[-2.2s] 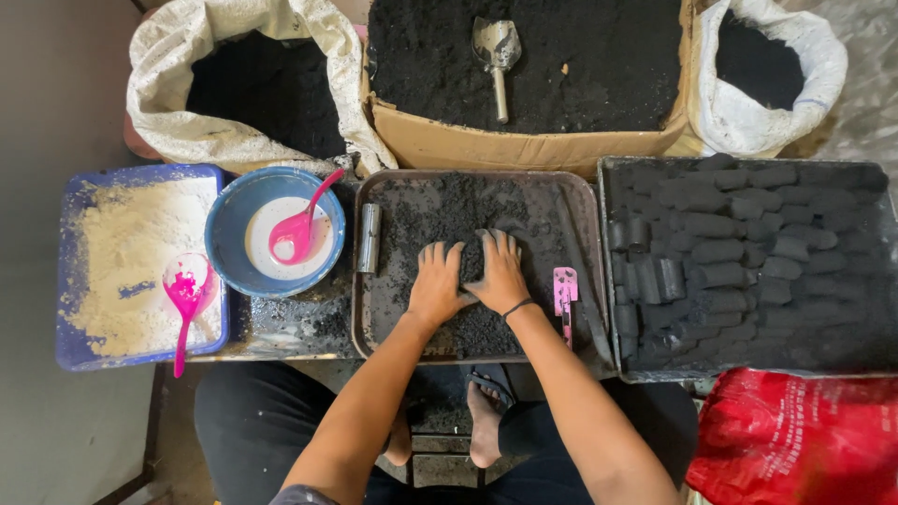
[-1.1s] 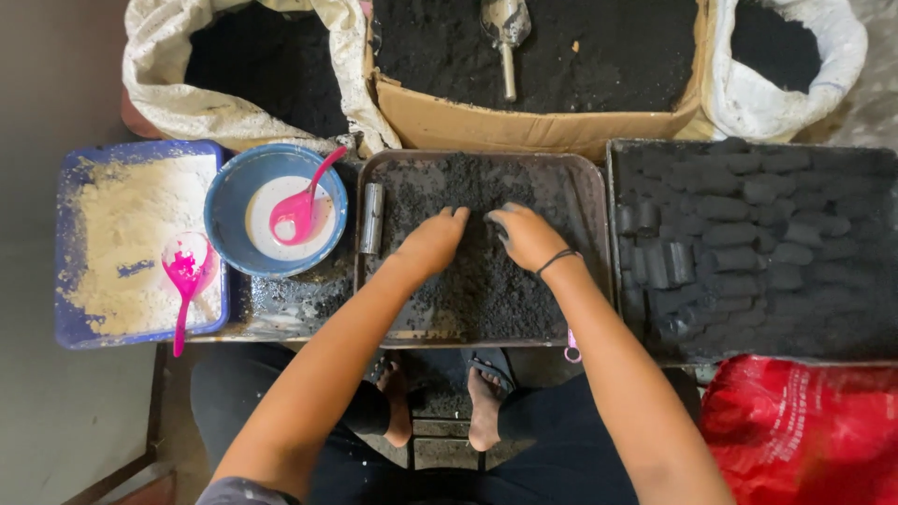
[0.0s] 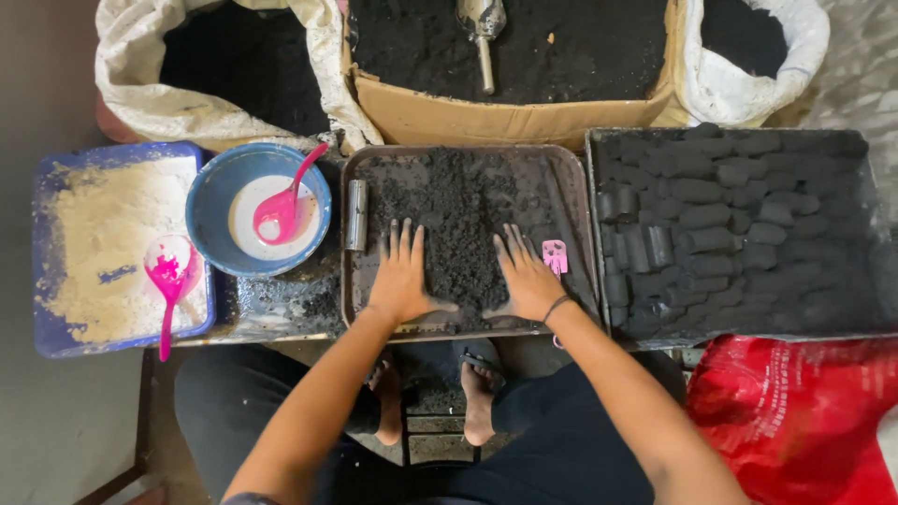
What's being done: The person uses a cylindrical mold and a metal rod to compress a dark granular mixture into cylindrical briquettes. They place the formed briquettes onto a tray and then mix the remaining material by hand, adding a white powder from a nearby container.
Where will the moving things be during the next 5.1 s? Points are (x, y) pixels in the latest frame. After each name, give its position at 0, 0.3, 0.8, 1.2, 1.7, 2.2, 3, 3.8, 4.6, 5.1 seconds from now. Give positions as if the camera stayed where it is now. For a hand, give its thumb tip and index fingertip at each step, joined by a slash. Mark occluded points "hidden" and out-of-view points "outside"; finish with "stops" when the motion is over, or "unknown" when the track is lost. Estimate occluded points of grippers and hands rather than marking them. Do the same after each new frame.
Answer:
left hand: (459, 312)/(420, 230) (454, 289)/(425, 219) (455, 284)/(427, 221) (456, 282)/(427, 233) (446, 283)/(432, 250) (431, 255)/(432, 239) (444, 235)/(450, 213) (440, 236)/(443, 217) (414, 309)/(411, 229) (445, 288)/(431, 210)
right hand: (488, 313)/(496, 239) (483, 297)/(487, 218) (472, 285)/(485, 222) (475, 282)/(487, 228) (480, 276)/(486, 231) (494, 245)/(491, 222) (484, 226)/(480, 208) (481, 225)/(482, 210) (464, 305)/(500, 222) (463, 280)/(478, 199)

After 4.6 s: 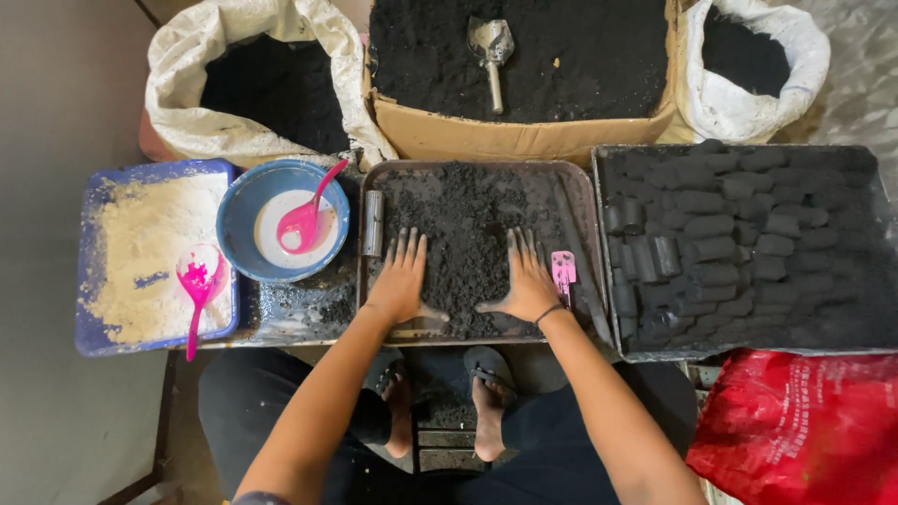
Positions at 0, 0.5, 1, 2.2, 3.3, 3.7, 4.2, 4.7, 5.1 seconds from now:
dark granular charcoal mixture: (466, 255) (468, 249) (467, 254) (478, 248) (476, 248) (485, 248) (481, 246) stops
left hand: (427, 315)/(424, 238) (456, 296)/(444, 222) (453, 297)/(444, 232) (477, 257)/(450, 223) (475, 271)/(460, 223) (475, 270)/(458, 234) (453, 223)/(443, 223) (464, 236)/(443, 229) (463, 240)/(441, 231)
right hand: (474, 311)/(509, 233) (474, 289)/(488, 211) (473, 290)/(488, 228) (497, 256)/(501, 222) (479, 260)/(493, 224) (519, 241)/(535, 225) (502, 240)/(525, 224) (489, 240)/(513, 226) (486, 237)/(512, 225)

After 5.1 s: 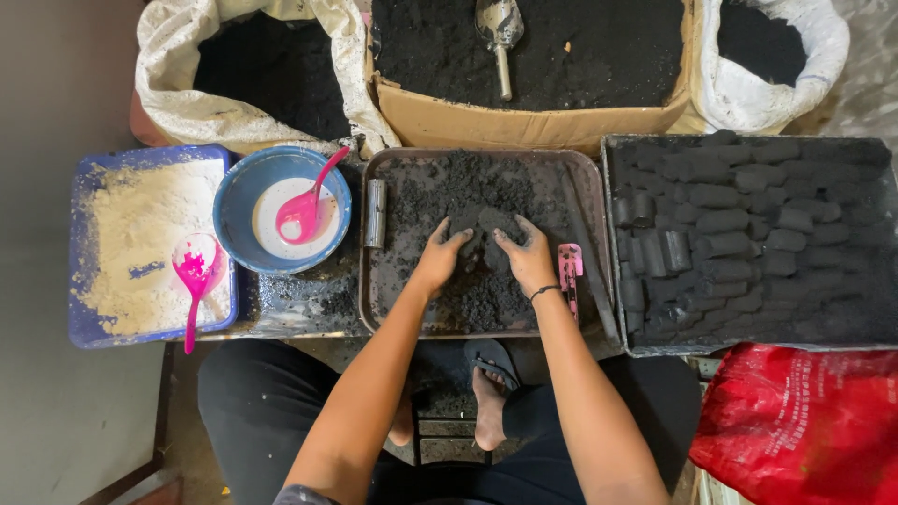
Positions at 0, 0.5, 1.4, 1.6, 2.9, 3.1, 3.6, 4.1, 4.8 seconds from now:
left hand: (470, 234)/(447, 223) (461, 213)/(440, 225) (463, 211)/(453, 224) (478, 219)/(455, 223) (475, 237)/(455, 231) (475, 249)/(443, 231) (486, 256)/(460, 240) (473, 248)/(458, 235) (459, 247)/(450, 226)
right hand: (495, 231)/(520, 218) (495, 222)/(511, 210) (494, 231)/(505, 218) (493, 232)/(502, 220) (495, 220)/(504, 221) (498, 239)/(509, 224) (486, 235)/(501, 222) (490, 227)/(499, 219) (487, 231)/(496, 228)

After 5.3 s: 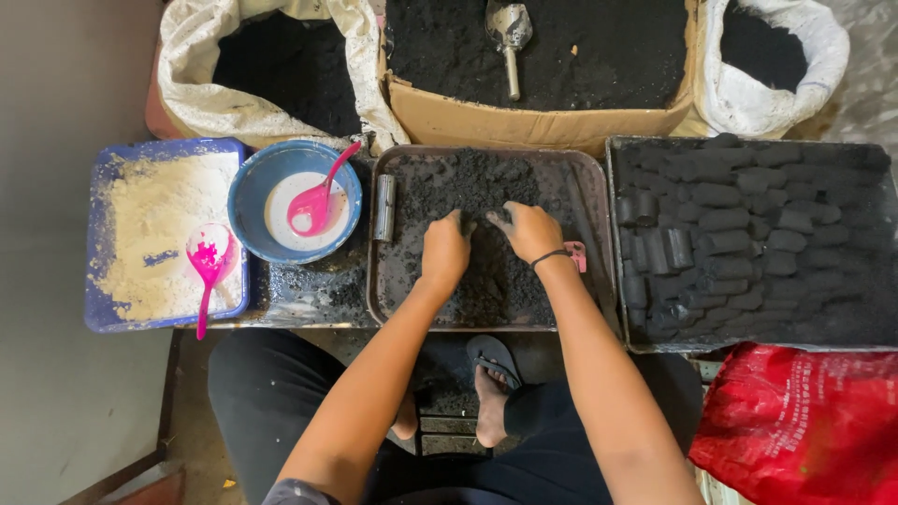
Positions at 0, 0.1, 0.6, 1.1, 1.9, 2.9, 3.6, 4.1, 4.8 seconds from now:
pink plastic spoon: (209, 268) (209, 268) (209, 268) (209, 268) (209, 268) (209, 268) (210, 272) (203, 271) (191, 251)
left hand: (472, 229)/(462, 219) (474, 227)/(457, 216) (479, 274)/(459, 227) (464, 240)/(466, 230) (467, 241)/(451, 229) (469, 254)/(475, 199) (219, 309)/(206, 311) (190, 318)/(184, 322) (177, 288)/(176, 288)
right hand: (492, 222)/(505, 213) (499, 216)/(506, 214) (500, 232)/(504, 209) (500, 232)/(502, 215) (506, 225)/(510, 228) (513, 246)/(516, 221) (488, 260)/(496, 245) (497, 262)/(504, 248) (503, 264)/(509, 251)

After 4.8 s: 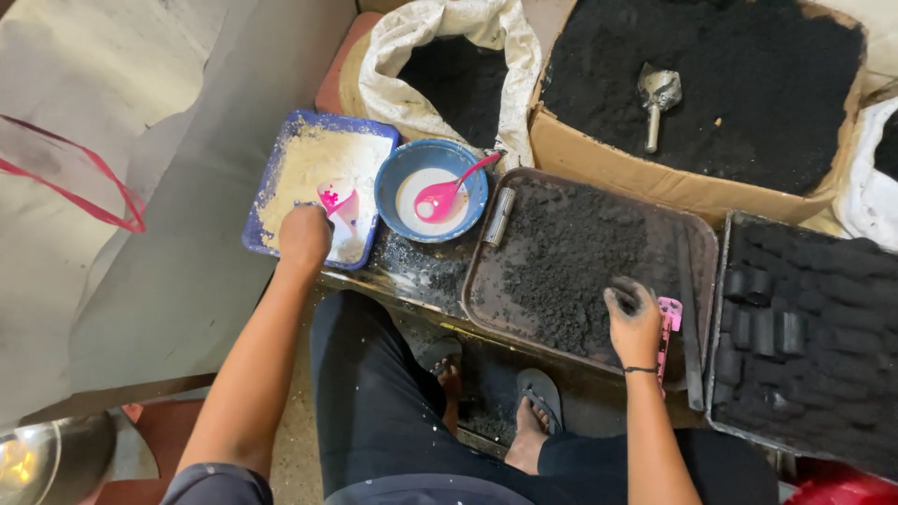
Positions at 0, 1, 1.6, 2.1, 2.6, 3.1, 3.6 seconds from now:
pink plastic spoon: (334, 208) (366, 200) (560, 246) (576, 274) (565, 260) (350, 208) (353, 215)
left hand: (323, 231)/(321, 231) (348, 238)/(347, 235) (507, 268)/(515, 267) (528, 289)/(530, 291) (508, 285)/(514, 286) (337, 250)/(331, 250) (436, 260)/(434, 223)
right hand: (609, 292)/(618, 282) (618, 292)/(628, 281) (636, 299)/(643, 291) (643, 300)/(651, 291) (639, 300)/(647, 292) (573, 296)/(625, 263) (564, 268)/(599, 235)

